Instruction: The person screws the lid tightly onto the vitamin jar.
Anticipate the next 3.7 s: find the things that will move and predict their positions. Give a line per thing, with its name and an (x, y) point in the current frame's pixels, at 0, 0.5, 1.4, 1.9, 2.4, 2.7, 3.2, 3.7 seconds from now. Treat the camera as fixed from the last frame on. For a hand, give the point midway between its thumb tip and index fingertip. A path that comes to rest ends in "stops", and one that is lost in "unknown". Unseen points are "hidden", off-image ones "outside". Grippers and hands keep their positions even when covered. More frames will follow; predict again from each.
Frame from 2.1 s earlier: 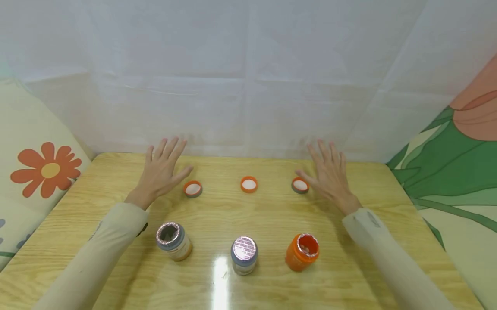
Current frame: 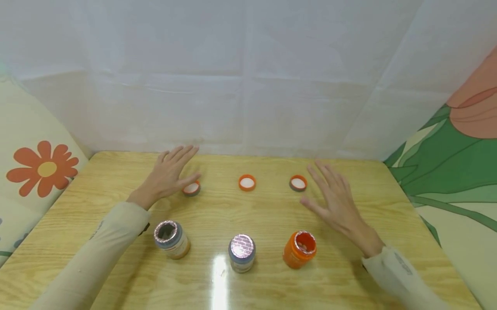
left hand: (199, 161) (203, 163) (215, 171) (220, 169) (228, 166) (234, 165) (241, 170) (246, 176)
right hand: (307, 183) (308, 196) (294, 227) (291, 244) (291, 252) (292, 252) stops

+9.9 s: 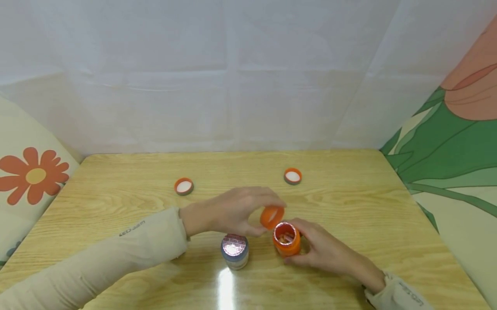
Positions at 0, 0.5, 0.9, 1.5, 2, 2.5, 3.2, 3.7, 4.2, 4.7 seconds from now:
orange screw lid: (272, 216) (271, 217) (270, 219) (273, 225) (272, 227) (271, 227) (273, 227) (274, 227) (274, 222) (273, 227)
left hand: (278, 221) (274, 222) (276, 226) (280, 232) (281, 233) (280, 235) (280, 234) (286, 234) (282, 225) (280, 232)
right hand: (282, 249) (282, 247) (281, 247) (279, 246) (277, 244) (277, 244) (280, 238) stops

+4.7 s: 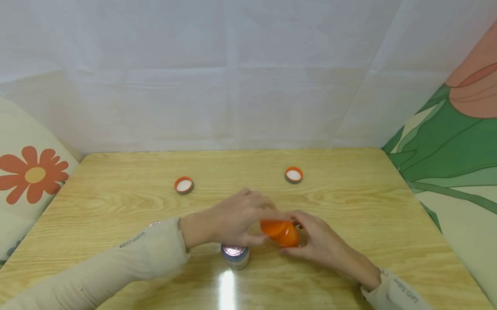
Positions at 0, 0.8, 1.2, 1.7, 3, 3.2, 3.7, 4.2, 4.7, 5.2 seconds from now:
left hand: (281, 231) (286, 230) (283, 224) (280, 234) (278, 239) (279, 242) (288, 232) (286, 238) (285, 245) (289, 236)

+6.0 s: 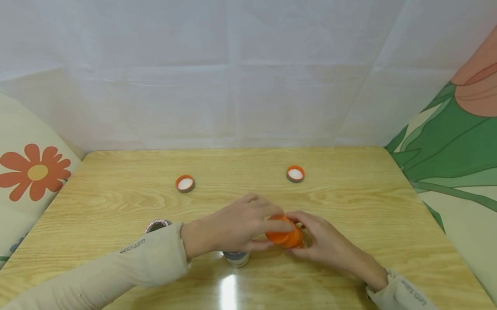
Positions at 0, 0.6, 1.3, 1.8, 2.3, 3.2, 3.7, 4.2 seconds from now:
orange vitamin jar: (294, 239) (294, 238) (293, 235) (305, 230) (327, 221) (348, 216) (349, 211) (349, 211)
orange screw lid: (280, 230) (282, 229) (300, 224) (314, 218) (338, 210) (361, 203) stops
left hand: (285, 241) (285, 240) (282, 229) (272, 220) (264, 216) (261, 212) (257, 209) (254, 213)
right hand: (286, 236) (287, 235) (292, 235) (306, 229) (329, 220) (353, 210) (352, 190) (328, 188)

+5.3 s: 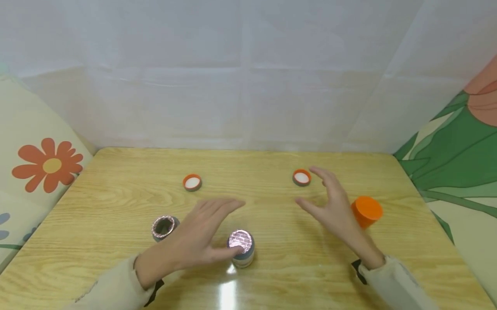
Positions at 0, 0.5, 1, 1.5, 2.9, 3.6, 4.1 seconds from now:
gray lid with orange rim and white liner: (302, 177) (302, 177) (302, 177) (301, 177) (297, 178) (298, 182) (295, 188)
left hand: (244, 228) (245, 234) (244, 238) (245, 243) (247, 253) (246, 251) (243, 243)
right hand: (306, 184) (303, 179) (303, 177) (304, 176) (301, 180) (301, 182) (298, 190)

